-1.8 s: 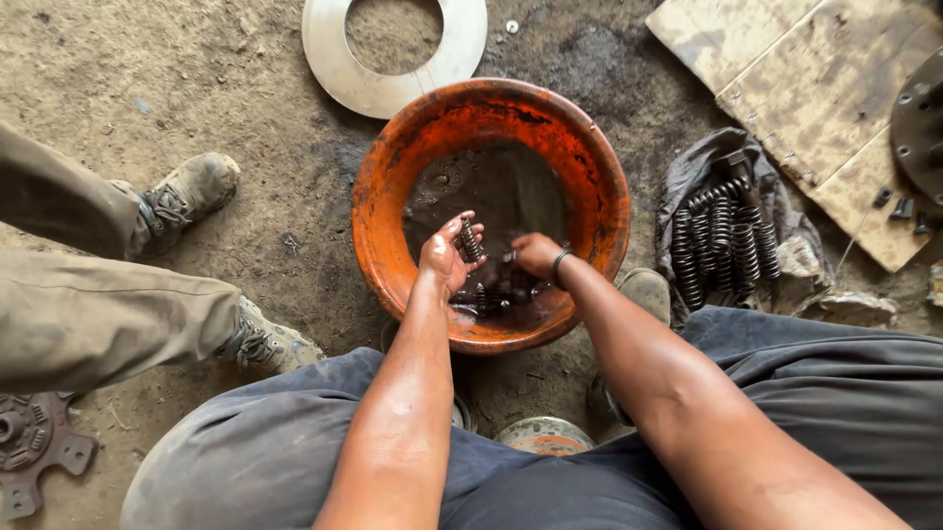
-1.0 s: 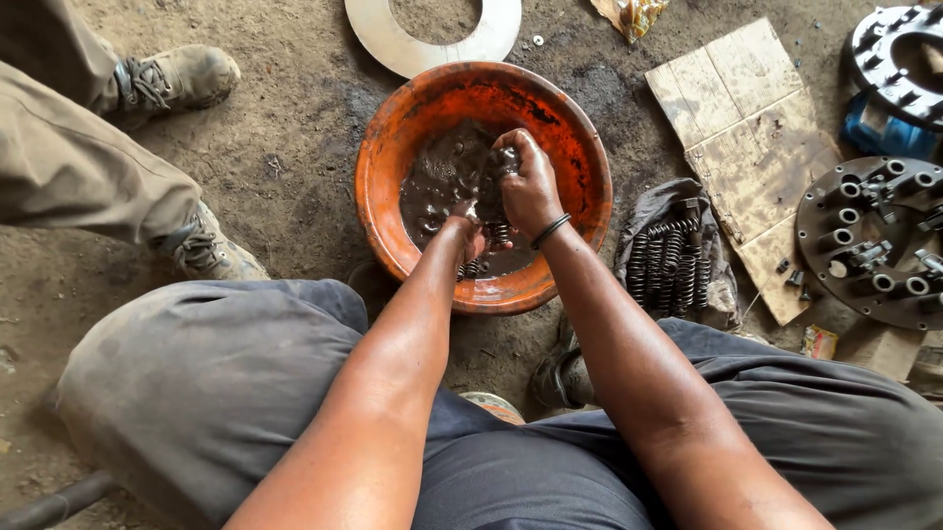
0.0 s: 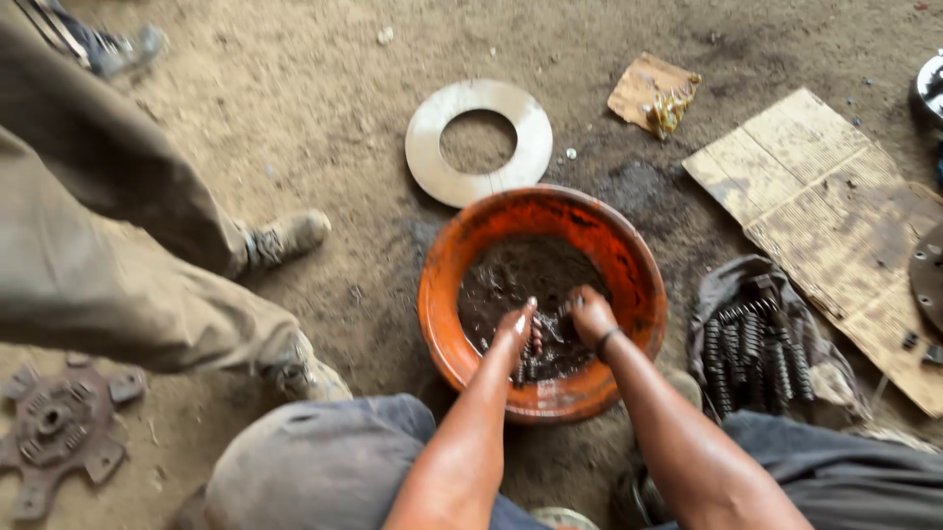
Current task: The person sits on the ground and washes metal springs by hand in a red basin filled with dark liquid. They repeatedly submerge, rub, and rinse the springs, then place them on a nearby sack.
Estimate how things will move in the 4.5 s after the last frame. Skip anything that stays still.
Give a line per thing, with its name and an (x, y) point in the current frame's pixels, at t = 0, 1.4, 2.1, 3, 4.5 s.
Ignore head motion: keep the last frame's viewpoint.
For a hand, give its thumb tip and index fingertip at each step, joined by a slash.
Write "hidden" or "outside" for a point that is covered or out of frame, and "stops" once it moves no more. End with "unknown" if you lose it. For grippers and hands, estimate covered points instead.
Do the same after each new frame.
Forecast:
dark wet rag: (564, 317) (538, 301) (537, 290) (568, 301) (529, 298)
left hand: (534, 301)/(537, 325) (534, 301)/(528, 296) (527, 286)/(539, 288) (549, 294)/(560, 307) (529, 284)/(536, 290)
right hand: (568, 302)/(572, 295) (551, 302)/(540, 289) (541, 290)/(536, 278) (568, 278)/(575, 281) (520, 275)/(529, 278)

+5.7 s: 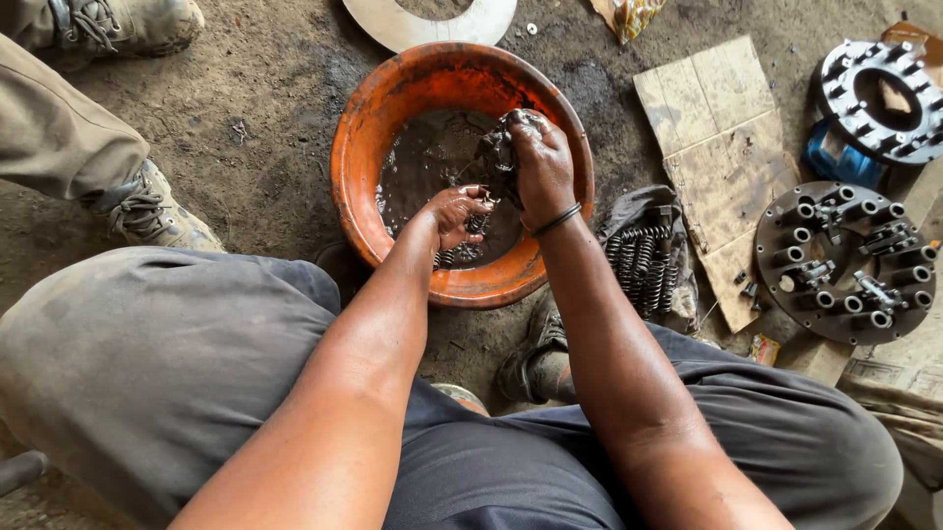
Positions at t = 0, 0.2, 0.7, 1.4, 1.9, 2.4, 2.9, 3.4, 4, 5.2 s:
metal coil spring: (477, 218) (481, 212) (507, 240) (639, 189) (670, 261) (685, 275) stops
dark wet rag: (501, 153) (507, 159) (505, 195) (502, 229) (502, 229) (502, 229) (502, 229) (483, 221) (553, 183) (522, 172)
metal coil spring: hidden hidden hidden hidden hidden hidden (468, 268) (458, 222) (516, 210) hidden
left hand: (490, 205)/(490, 190) (489, 210)/(491, 193) (480, 207)/(470, 207) (473, 231)/(458, 227) (464, 241)/(456, 238) (455, 255)/(451, 233) (446, 243)/(449, 243) (459, 178)/(464, 204) (513, 181)/(520, 193) (490, 160)/(495, 181)
right hand: (517, 120)/(508, 115) (528, 125)/(519, 122) (499, 247)/(514, 227) (625, 193)/(644, 194) (683, 277)/(683, 277) (570, 193)/(584, 188) (509, 244)/(518, 237) (487, 232)/(484, 225) (550, 178)/(556, 184) (514, 178)/(524, 188)

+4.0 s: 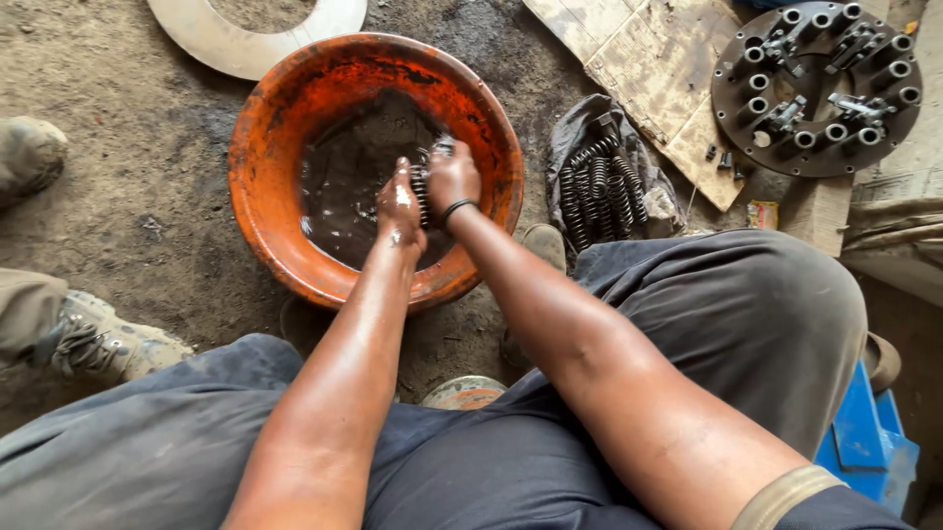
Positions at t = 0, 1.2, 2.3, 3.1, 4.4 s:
dark wet rag: (441, 152) (396, 160) hidden (406, 242) (373, 145)
metal coil spring: (420, 194) hidden (385, 224) (374, 228) (395, 214)
left hand: (402, 168)/(419, 173) (369, 156)/(386, 174) (377, 197)/(386, 204) (365, 205)/(371, 208) (403, 205)/(404, 186)
right hand: (435, 148)/(448, 148) (389, 170)/(410, 172) (443, 217)/(439, 203) (407, 244)/(403, 241) (361, 122)/(362, 137)

